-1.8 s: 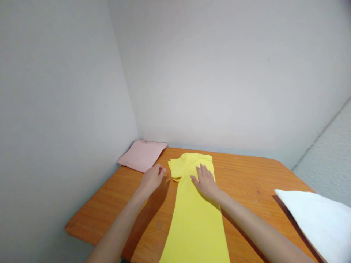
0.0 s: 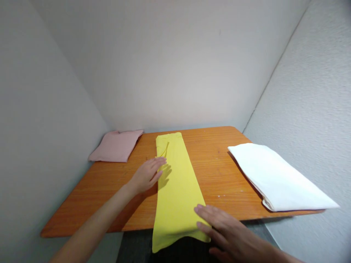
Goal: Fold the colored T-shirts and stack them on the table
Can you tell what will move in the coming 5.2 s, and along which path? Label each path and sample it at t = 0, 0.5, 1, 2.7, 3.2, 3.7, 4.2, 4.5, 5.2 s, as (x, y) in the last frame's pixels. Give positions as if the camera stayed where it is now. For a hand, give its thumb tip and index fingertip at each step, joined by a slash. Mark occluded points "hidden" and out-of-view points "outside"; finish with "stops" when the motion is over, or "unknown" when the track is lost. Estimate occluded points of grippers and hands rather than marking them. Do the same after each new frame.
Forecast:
yellow T-shirt: (177, 183) (178, 176) (181, 182) hidden (257, 153) stops
pink T-shirt: (116, 146) (116, 146) (116, 146) (116, 146) (126, 140) (172, 185) (172, 185) (188, 191) (182, 162)
left hand: (162, 172)/(168, 164) (162, 213)/(171, 210) (161, 164)/(162, 166) (169, 145)/(167, 142) (126, 138)/(127, 141) unknown
right hand: (209, 248)/(194, 227) (205, 207)/(194, 207) (197, 173)/(198, 174) unknown

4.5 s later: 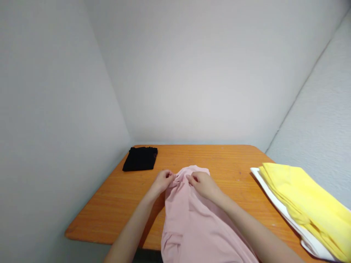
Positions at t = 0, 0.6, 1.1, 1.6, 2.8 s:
pink T-shirt: (197, 219) (192, 180) (216, 127) (207, 145) (177, 196)
left hand: (178, 174)/(173, 181) (143, 150)/(143, 152) (99, 93)/(100, 100) (81, 72)/(68, 68) (123, 171)/(121, 164)
right hand: (187, 175)/(190, 182) (227, 147)/(226, 154) unknown

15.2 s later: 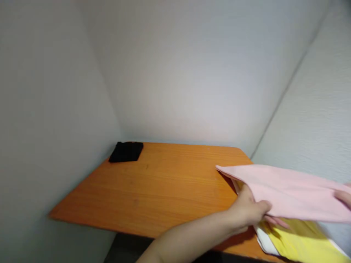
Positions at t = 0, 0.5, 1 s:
pink T-shirt: (291, 191) (264, 181) (264, 181)
black T-shirt: (127, 152) (127, 152) (168, 179)
left hand: (283, 215)/(273, 193) (179, 157)/(176, 153) (184, 193)/(181, 183)

